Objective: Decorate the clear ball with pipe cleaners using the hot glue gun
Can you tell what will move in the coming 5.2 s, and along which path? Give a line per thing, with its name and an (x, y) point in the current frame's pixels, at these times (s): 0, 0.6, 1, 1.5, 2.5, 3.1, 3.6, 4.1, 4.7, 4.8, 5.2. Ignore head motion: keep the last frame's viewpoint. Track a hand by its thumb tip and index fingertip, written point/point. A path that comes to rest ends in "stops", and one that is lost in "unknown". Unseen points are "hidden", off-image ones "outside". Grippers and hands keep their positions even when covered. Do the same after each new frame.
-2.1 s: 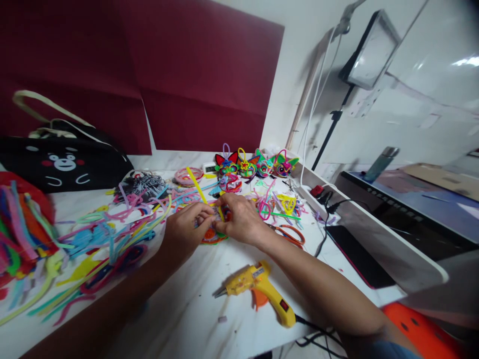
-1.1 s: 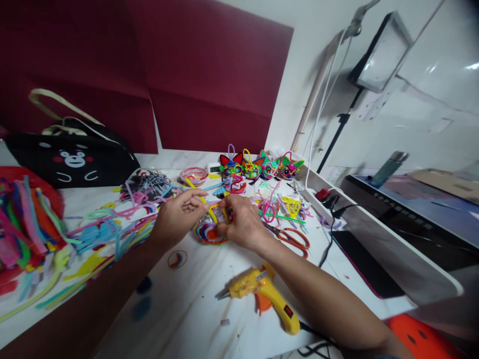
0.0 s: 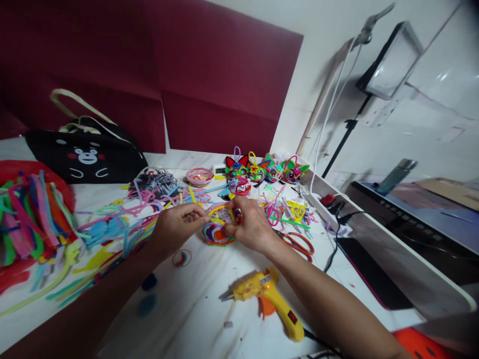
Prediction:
clear ball decorated with pipe cleaners: (219, 225) (219, 226) (220, 227) (220, 227) (220, 226) (223, 224) (223, 225) (226, 226) (229, 231) stops
yellow pipe cleaner: (210, 211) (210, 212) (210, 212) (211, 213) (211, 212) (212, 210) (214, 212) (215, 215) (216, 221) stops
left hand: (209, 218)/(205, 221) (211, 220)/(207, 221) (212, 220)/(206, 218) (210, 219)/(207, 216) (213, 219)/(216, 205) (214, 217)/(217, 205) (214, 218)/(219, 205) (214, 222)/(221, 210) (217, 222)/(228, 214) stops
right hand: (228, 227)/(228, 209) (229, 226)/(228, 209) (229, 226)/(229, 210) (231, 226)/(231, 210) (232, 222)/(231, 206) (265, 249)/(260, 243) (278, 313)/(273, 293) (280, 316)/(271, 295) (286, 316)/(279, 293) (283, 310)/(280, 290) (277, 308)/(278, 294)

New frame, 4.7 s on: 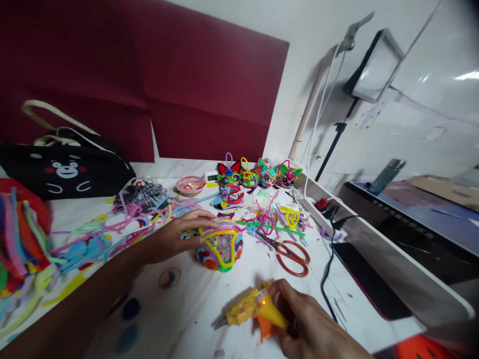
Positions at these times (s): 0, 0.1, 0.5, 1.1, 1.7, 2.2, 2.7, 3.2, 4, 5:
left hand: (206, 238)/(218, 228) (206, 239)/(219, 228) (206, 237)/(220, 228) (210, 239)/(222, 230) (208, 233)/(219, 228) (207, 240)/(208, 238) (208, 242)/(208, 241) (207, 239)/(207, 240) (207, 235)/(204, 236) (204, 232)/(207, 235)
right hand: (283, 338)/(274, 312) (279, 332)/(276, 310) (272, 331)/(274, 313) (232, 275)/(221, 260) (221, 261)/(211, 246) (221, 260)/(210, 246) (221, 260)/(211, 248) (284, 247)/(277, 245) (292, 250)/(288, 245) (295, 260)/(288, 247)

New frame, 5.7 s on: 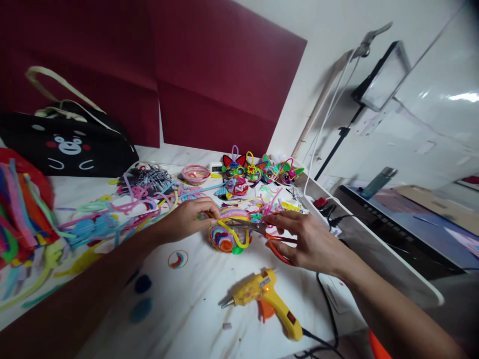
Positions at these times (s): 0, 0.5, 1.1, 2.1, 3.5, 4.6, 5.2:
clear ball decorated with pipe cleaners: (229, 231) (230, 232) (230, 232) (228, 230) (225, 221) (226, 221) (225, 226)
yellow pipe cleaner: (221, 221) (220, 222) (219, 221) (217, 219) (221, 206) (221, 209) (220, 214)
red-handled scissors: (269, 236) (259, 231) (253, 229) (250, 224) (298, 242) (299, 250) (299, 250)
left hand: (216, 220)/(216, 222) (217, 220)/(217, 222) (215, 219)/(216, 221) (212, 212)/(214, 217) (214, 207)/(218, 204) (231, 237)/(211, 203) (226, 245)/(212, 207)
right hand: (271, 241)/(261, 226) (261, 234)/(254, 225) (259, 231)/(251, 225) (251, 228)/(254, 223) (289, 241)/(286, 239) (240, 232)/(241, 214) (243, 240)/(239, 225)

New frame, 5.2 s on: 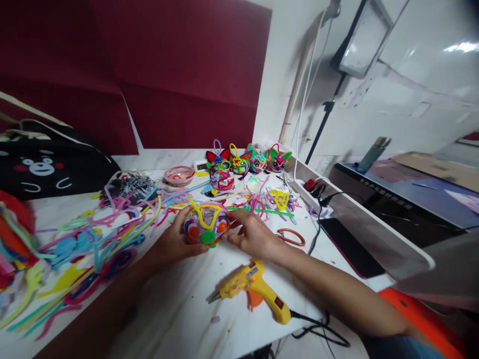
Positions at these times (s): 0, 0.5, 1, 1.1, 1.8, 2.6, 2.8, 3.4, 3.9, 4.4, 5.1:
left hand: (209, 244)/(194, 208) (213, 239)/(194, 210) (213, 240)/(196, 211) (213, 240)/(198, 213) (209, 235)/(197, 211) (205, 224)/(196, 210) (205, 224)/(196, 211) (204, 224)/(197, 209) (204, 222)/(196, 198) (202, 225)/(212, 218) (201, 226)/(209, 214)
right hand: (225, 236)/(220, 222) (227, 237)/(221, 222) (211, 234)/(208, 235) (211, 234)/(208, 234) (211, 233)/(208, 233) (214, 231)/(214, 222) (215, 231)/(214, 222) (219, 230)/(216, 221) (218, 229)/(214, 220) (219, 232)/(213, 221) (257, 260)/(251, 255)

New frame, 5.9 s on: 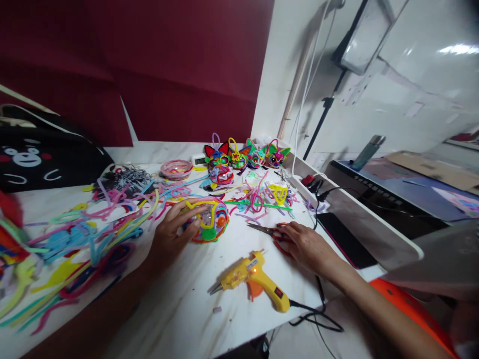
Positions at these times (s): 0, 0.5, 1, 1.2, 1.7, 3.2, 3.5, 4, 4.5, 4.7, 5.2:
yellow pipe cleaner: (201, 204) (201, 203) (199, 203) (199, 203) (197, 203) (198, 202) (201, 202) (204, 201) (210, 199) stops
yellow hot glue gun: (251, 272) (251, 272) (252, 269) (255, 256) (258, 219) (256, 229) (257, 229) (259, 226) (260, 224) (260, 224) (256, 225)
right hand: (290, 242)/(277, 231) (286, 241)/(276, 238) (271, 290)/(271, 284) (273, 277)/(271, 270) (248, 243)/(251, 243) (253, 249)/(245, 243) (254, 249)/(244, 243) (255, 244)/(246, 240) (258, 245)/(249, 243) (257, 244)/(249, 240) (253, 242)/(249, 239)

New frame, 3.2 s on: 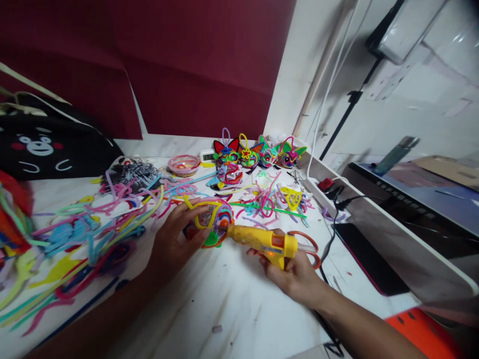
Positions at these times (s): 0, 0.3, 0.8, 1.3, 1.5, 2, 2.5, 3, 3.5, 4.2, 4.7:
yellow pipe cleaner: (204, 203) (207, 204) (210, 203) (216, 201) stops
yellow hot glue gun: (268, 242) (269, 243) (269, 239) (267, 238) (266, 238) (262, 240) (259, 243) (256, 246) (256, 247) stops
left hand: (206, 227)/(208, 211) (203, 227)/(208, 212) (197, 226)/(210, 211) (202, 223)/(209, 222) stops

